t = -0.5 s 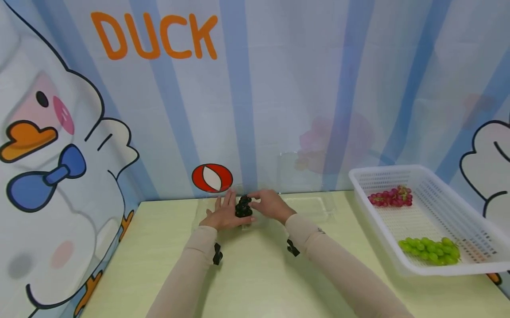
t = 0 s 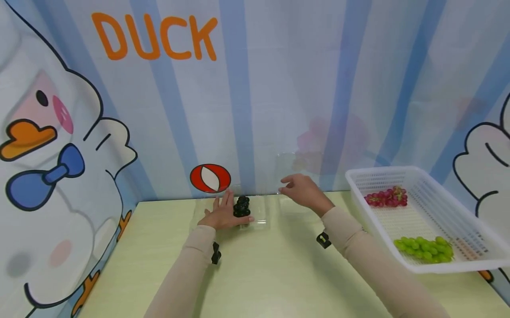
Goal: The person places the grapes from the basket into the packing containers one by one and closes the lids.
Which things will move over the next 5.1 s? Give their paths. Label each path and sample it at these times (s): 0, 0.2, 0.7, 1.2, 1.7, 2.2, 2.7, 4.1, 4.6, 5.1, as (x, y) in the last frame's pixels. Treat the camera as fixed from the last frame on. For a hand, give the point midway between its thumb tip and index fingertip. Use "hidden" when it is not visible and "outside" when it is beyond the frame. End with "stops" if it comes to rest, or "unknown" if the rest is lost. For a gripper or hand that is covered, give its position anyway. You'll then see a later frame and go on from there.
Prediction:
right hand: (277, 183) (294, 180) (332, 176) (360, 182) (374, 192) (376, 195) (378, 199) (378, 204) stops

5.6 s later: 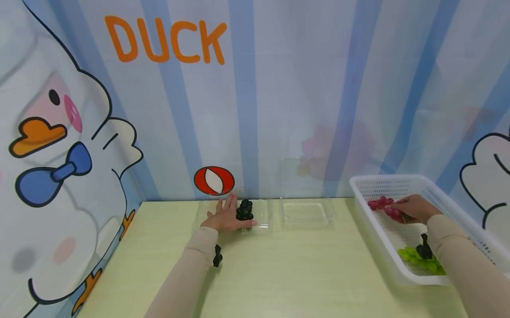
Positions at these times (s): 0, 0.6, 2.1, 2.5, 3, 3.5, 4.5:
bunch of red grapes: (387, 208) (387, 201) (381, 185) (376, 181) (365, 177) (356, 177) (335, 177)
right hand: (378, 205) (378, 199) (375, 182) (369, 179) (359, 176) (350, 175) (330, 176)

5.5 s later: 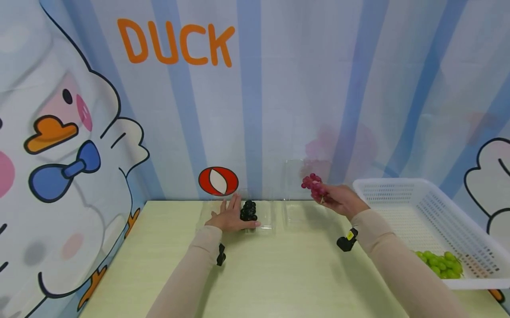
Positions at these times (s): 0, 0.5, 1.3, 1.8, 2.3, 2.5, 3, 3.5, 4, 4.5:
bunch of red grapes: (314, 185) (303, 187) (289, 189) (273, 190) (267, 193) (265, 195) (264, 197) (263, 198) (262, 199) (261, 202)
right hand: (310, 183) (299, 184) (285, 187) (272, 188) (265, 191) (265, 192) (265, 192) (264, 194) (263, 195) (260, 201)

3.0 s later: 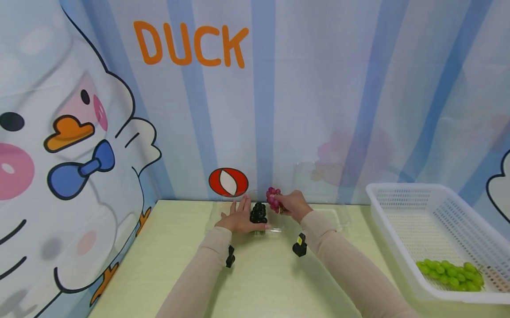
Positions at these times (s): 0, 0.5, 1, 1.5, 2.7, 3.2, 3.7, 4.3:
bunch of red grapes: (274, 199) (273, 200) (272, 201) (271, 205) stops
right hand: (275, 194) (273, 196) (272, 197) (269, 203) (267, 213) stops

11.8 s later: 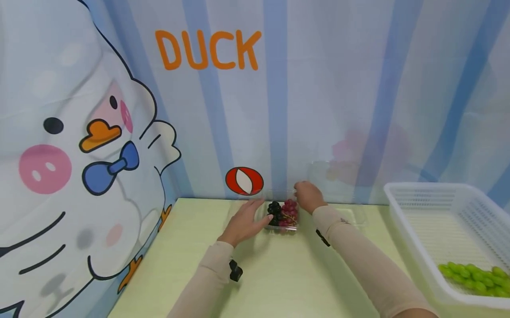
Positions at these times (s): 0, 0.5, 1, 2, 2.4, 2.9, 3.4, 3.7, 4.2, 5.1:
left hand: (267, 204) (266, 206) (260, 212) (247, 219) (244, 219) (240, 219) (233, 215) (230, 212) (228, 207) (238, 200)
right hand: (291, 192) (294, 192) (291, 188) (293, 177) stops

